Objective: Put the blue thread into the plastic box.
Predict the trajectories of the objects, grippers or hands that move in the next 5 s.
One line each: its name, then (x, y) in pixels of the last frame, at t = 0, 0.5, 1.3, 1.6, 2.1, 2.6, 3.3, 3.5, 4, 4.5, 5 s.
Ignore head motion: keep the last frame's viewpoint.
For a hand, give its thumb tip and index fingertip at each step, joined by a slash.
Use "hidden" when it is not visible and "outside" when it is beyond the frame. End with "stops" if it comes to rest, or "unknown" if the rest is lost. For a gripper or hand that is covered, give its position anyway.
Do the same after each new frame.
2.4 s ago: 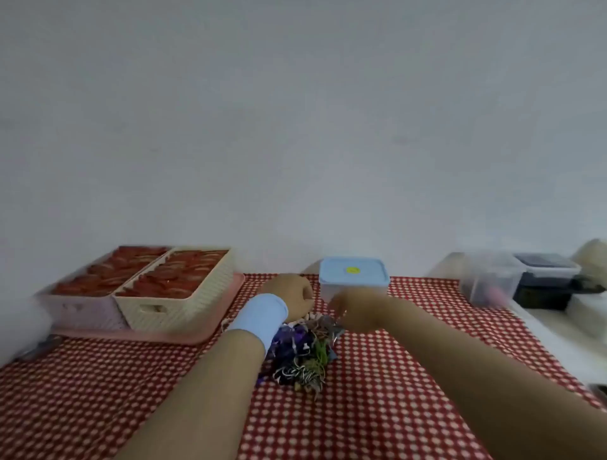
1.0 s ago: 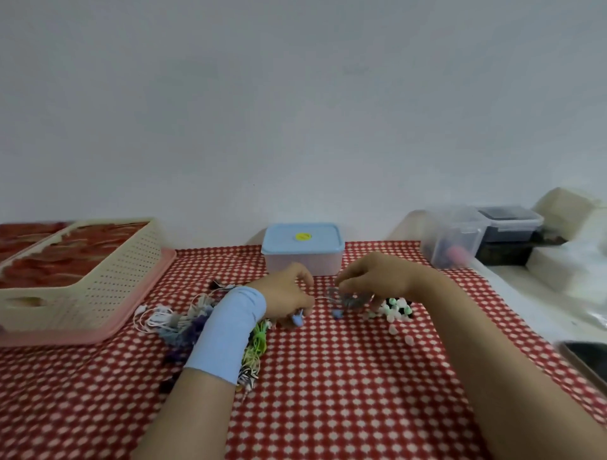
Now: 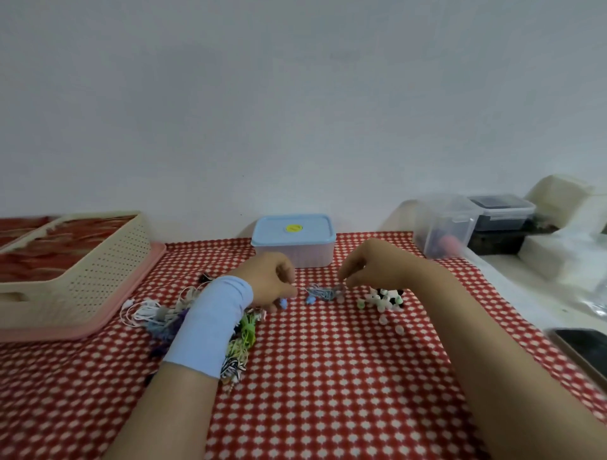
light blue wired earphones: (321, 293) (330, 296) (305, 297) (310, 300) (316, 279) (311, 284) (319, 288) (325, 290) (328, 288) (322, 284) (327, 290)
left hand: (295, 291)/(293, 284) (322, 291)/(337, 296) (294, 288)/(321, 285) (320, 302)/(325, 296) (313, 253)/(318, 248) (315, 250)/(324, 249) (323, 255)/(329, 252) (326, 256)/(336, 257) (325, 254)/(327, 250) stops
right hand: (344, 284)/(336, 279) (359, 280)/(352, 278) (358, 304)/(348, 299) (342, 280)/(333, 279) (325, 250)/(320, 250) (325, 250)/(318, 248) (330, 255)/(321, 253) (334, 252)/(327, 254) (333, 254)/(329, 248) (330, 245)/(323, 247) (331, 249)/(321, 247)

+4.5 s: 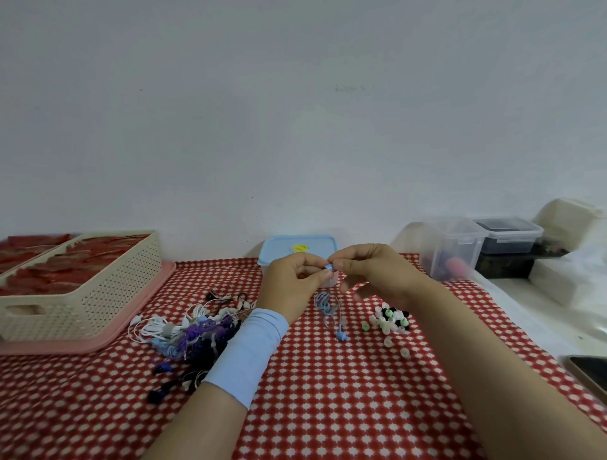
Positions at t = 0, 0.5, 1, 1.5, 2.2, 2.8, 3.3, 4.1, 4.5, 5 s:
light blue wired earphones: (326, 304) (330, 309) (323, 299) (329, 305) (323, 300) (317, 293) (325, 297) (321, 317) stops
small translucent white ear tip: (331, 267) (332, 266) (331, 263) (326, 267) (330, 263) (326, 256) (330, 260) hidden hidden hidden
left hand: (329, 271)/(329, 266) (327, 270)/(331, 264) (326, 265)/(332, 269) (325, 271)/(334, 273) (327, 270)/(329, 266) (319, 260)/(321, 248) (323, 265)/(328, 257) (315, 296)/(310, 294) (309, 282)/(317, 279) (316, 313)/(324, 310)
right hand: (334, 265)/(328, 266) (335, 268)/(325, 266) (335, 266)/(327, 260) (327, 262)/(324, 265) (340, 264)/(329, 262) (331, 250)/(321, 252) (334, 264)/(323, 264) (367, 300)/(373, 293) (362, 305)/(360, 303) (349, 288)/(337, 290)

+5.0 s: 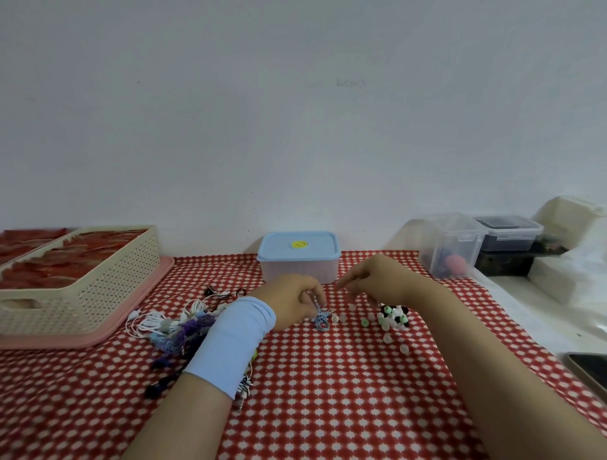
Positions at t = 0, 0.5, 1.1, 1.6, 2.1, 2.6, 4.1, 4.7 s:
small translucent white ear tip: hidden (338, 273) (322, 261) (323, 262) (324, 262) (323, 262) (325, 274) (329, 269)
left hand: (315, 309)/(324, 306) (313, 280)/(320, 270) (312, 266)/(321, 264) (315, 263)/(323, 265) (316, 261)/(326, 264) (318, 261)/(325, 265) (319, 273)/(323, 276) (321, 267)/(328, 272)
right hand: (348, 284)/(336, 286) (340, 272)/(331, 270) (324, 264)/(318, 262) (326, 264)/(316, 264) (325, 266)/(316, 264) (326, 265)/(318, 263) (325, 276)/(318, 276) (330, 274)/(323, 268)

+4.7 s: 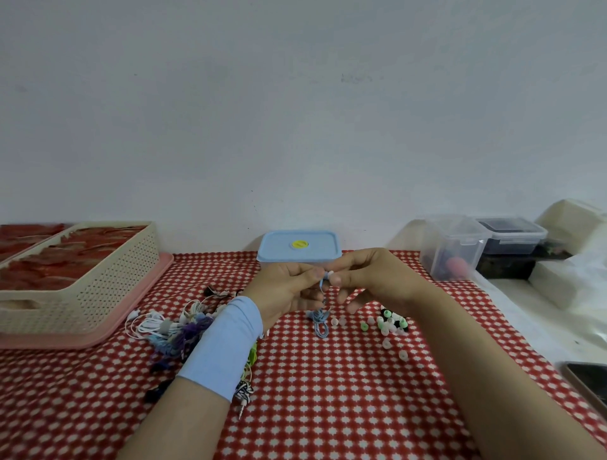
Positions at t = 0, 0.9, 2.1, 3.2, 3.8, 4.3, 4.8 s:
light blue wired earphones: (320, 318) (319, 314) (323, 328) (307, 349) stops
small translucent white ear tip: (330, 275) (325, 266) (322, 296) (317, 304) (317, 301) (318, 302) (322, 302)
left hand: (322, 272)/(329, 277) (317, 266)/(325, 269) (318, 295)/(326, 301) (312, 301)/(317, 302) (311, 296)/(319, 298) (312, 299)/(320, 302) (315, 304)/(317, 301)
right hand: (331, 281)/(323, 274) (330, 263)/(322, 268) (328, 294)/(324, 295) (320, 305)/(316, 304) (323, 297)/(313, 298) (324, 308)/(316, 299) (326, 301)/(322, 294)

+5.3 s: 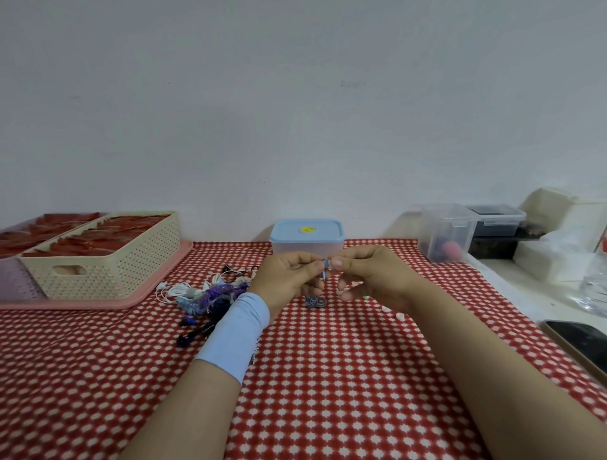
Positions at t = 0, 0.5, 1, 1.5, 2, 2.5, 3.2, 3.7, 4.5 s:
left hand: (322, 265)/(327, 263) (322, 269)/(326, 268) (324, 271)/(330, 271) (323, 265)/(327, 271) (319, 269)/(326, 275) (322, 272)/(329, 273) (321, 270)/(326, 273) (318, 269)/(322, 270) (312, 264)/(313, 263)
right hand: (332, 263)/(323, 266) (331, 268)/(324, 270) (333, 272)/(326, 271) (333, 270)/(327, 264) (334, 269)/(325, 268) (332, 268)/(325, 272) (330, 271)/(328, 267) (336, 269)/(334, 271) (336, 289)/(330, 287)

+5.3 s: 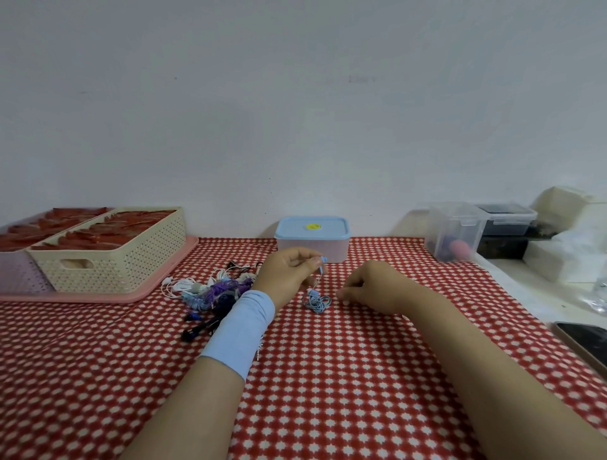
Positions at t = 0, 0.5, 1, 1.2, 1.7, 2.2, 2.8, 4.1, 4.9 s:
light blue wired earphones: (317, 301) (317, 301) (317, 301) (318, 302) (322, 304) (329, 311) stops
small translucent white ear tip: hidden (337, 259) (331, 258) (330, 260) (330, 262) (337, 261) (333, 259) (332, 265) (339, 277)
left hand: (317, 260)/(322, 258) (318, 260)/(324, 258) (321, 259)/(328, 263) (323, 260)/(331, 263) (325, 261)/(334, 263) (328, 261)/(337, 266) (326, 259)/(335, 265) (325, 267)/(329, 264) (335, 280)/(340, 279)
right hand: (337, 294)/(341, 300) (339, 258)/(338, 259) (335, 256)/(326, 260) (333, 259)/(324, 261) (331, 260)/(322, 264) (337, 260)/(330, 263) (334, 258)/(331, 260) (337, 264)/(325, 262) (341, 283)/(333, 279)

